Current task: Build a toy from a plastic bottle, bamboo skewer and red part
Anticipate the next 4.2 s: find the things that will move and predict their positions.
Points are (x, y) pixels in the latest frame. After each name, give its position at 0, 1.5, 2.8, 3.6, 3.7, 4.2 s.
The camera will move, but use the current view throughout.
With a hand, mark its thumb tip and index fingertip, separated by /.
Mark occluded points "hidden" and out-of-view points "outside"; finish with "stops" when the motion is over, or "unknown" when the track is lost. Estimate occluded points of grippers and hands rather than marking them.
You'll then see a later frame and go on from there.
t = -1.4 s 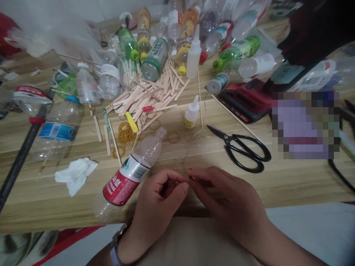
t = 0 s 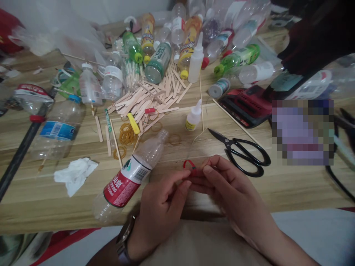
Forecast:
red plastic ring with thin wire tie: (190, 166) hidden hidden hidden hidden (200, 180)
left hand: (186, 184)/(192, 177) (195, 185)/(195, 188) (188, 188)/(195, 187) (193, 176)/(183, 188) (194, 177)/(183, 189) (190, 176)/(187, 185)
right hand: (201, 165)/(204, 173) (199, 184)/(192, 187) (202, 185)/(199, 197) (195, 183)/(189, 184) (197, 182)/(190, 186) (205, 181)/(201, 188)

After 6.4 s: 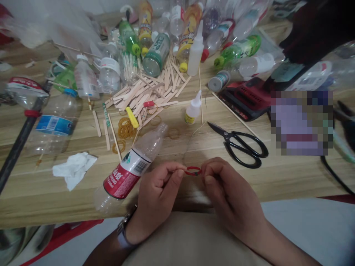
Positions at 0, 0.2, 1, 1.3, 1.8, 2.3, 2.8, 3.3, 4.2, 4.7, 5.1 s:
red plastic ring with thin wire tie: (193, 171) (195, 166) (189, 185) (193, 189) (200, 186) (200, 180) (198, 180) (188, 168) (188, 161) (187, 174) (185, 170)
left hand: (180, 169)/(187, 172) (179, 165)/(186, 165) (179, 170)/(187, 179) (182, 181)/(192, 191) (182, 187)/(195, 186) (191, 185)/(198, 200) (192, 180)/(191, 188) (190, 170)/(186, 178) (186, 176)/(190, 178) (181, 178)/(188, 185) (186, 170)/(182, 182)
right hand: (207, 174)/(206, 185) (207, 178)/(204, 188) (201, 187)/(201, 197) (203, 173)/(204, 185) (199, 165)/(204, 179) (206, 169)/(208, 178) (210, 173)/(204, 181) (205, 166)/(200, 174) (191, 174)/(192, 186) (193, 177)/(207, 189) (195, 173)/(200, 182)

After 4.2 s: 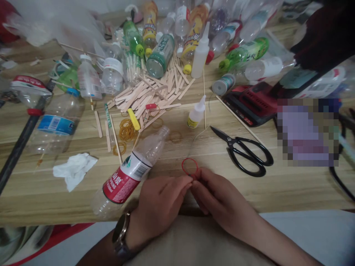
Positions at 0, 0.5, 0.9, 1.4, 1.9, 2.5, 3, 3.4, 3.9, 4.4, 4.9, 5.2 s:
red plastic ring with thin wire tie: (190, 167) (188, 181) (186, 177) (190, 167) (193, 177) (192, 178) hidden hidden hidden (193, 171) (195, 174) (197, 176)
left hand: (187, 183)/(192, 184) (182, 185)/(189, 192) (187, 178)/(183, 190) (183, 182)/(194, 184) (186, 201)/(193, 192) (185, 192)/(189, 200) (185, 188)/(191, 194) (193, 185)/(195, 193) (193, 189)/(194, 187) (194, 179)/(189, 186) (192, 177)/(190, 184) (194, 185)/(193, 188)
right hand: (193, 181)/(194, 194) (194, 185)/(209, 198) (196, 180)/(202, 190) (187, 188)/(191, 195) (190, 195)/(198, 204) (196, 185)/(206, 203) (201, 184)/(195, 190) (203, 190)/(201, 205) (202, 186)/(204, 201) (201, 178)/(197, 181) (201, 181)/(194, 184) (205, 183)/(200, 189)

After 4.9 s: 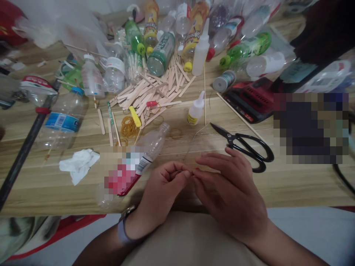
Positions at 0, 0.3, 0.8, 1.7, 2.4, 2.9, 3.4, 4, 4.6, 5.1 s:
red plastic ring with thin wire tie: (194, 168) (195, 170) (193, 172) (196, 200) (192, 185) (195, 197) (186, 192) (189, 182) (192, 172) (200, 176)
left hand: (190, 171)/(188, 178) (193, 178)/(192, 182) (190, 176)/(192, 182) (178, 187)/(183, 196) (177, 184)/(182, 194) (185, 178)/(169, 191) (182, 172)/(172, 184) (179, 176)/(176, 186) (187, 172)/(171, 167) (191, 178)/(196, 179)
right hand: (199, 174)/(192, 177) (203, 176)/(198, 181) (203, 177)/(200, 181) (208, 180)/(210, 192) (212, 171)/(212, 180) (202, 167)/(204, 174) (195, 166)/(196, 175) (185, 167)/(190, 183) (201, 166)/(200, 173) (209, 172)/(209, 180)

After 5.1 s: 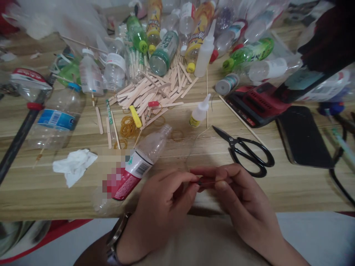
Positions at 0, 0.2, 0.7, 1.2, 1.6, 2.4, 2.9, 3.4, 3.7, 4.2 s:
red plastic ring with thin wire tie: (204, 182) (198, 175) (206, 176) (207, 181) (205, 182) (199, 178) (204, 184) stops
left hand: (194, 184)/(199, 184) (195, 181)/(199, 183) (202, 182)/(203, 186) (203, 189)/(206, 192) (205, 194)/(209, 200) (196, 188)/(201, 198) (207, 194)/(204, 203) (208, 199)/(203, 201) (210, 195)/(202, 200) (199, 184)/(194, 196)
right hand: (214, 178)/(214, 186) (217, 180)/(218, 189) (200, 179)/(201, 185) (205, 178)/(207, 186) (216, 183)/(207, 186) (205, 179)/(208, 197) (208, 191)/(203, 204) (209, 195)/(206, 205) (211, 194)/(206, 212) (214, 208)/(211, 211)

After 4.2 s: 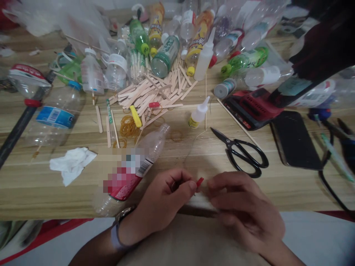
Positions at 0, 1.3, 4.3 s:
left hand: (198, 182)/(192, 194) (199, 191)/(200, 199) (124, 196)/(138, 154)
right hand: (212, 205)/(209, 208) (211, 190)/(205, 200) (202, 150)/(189, 147)

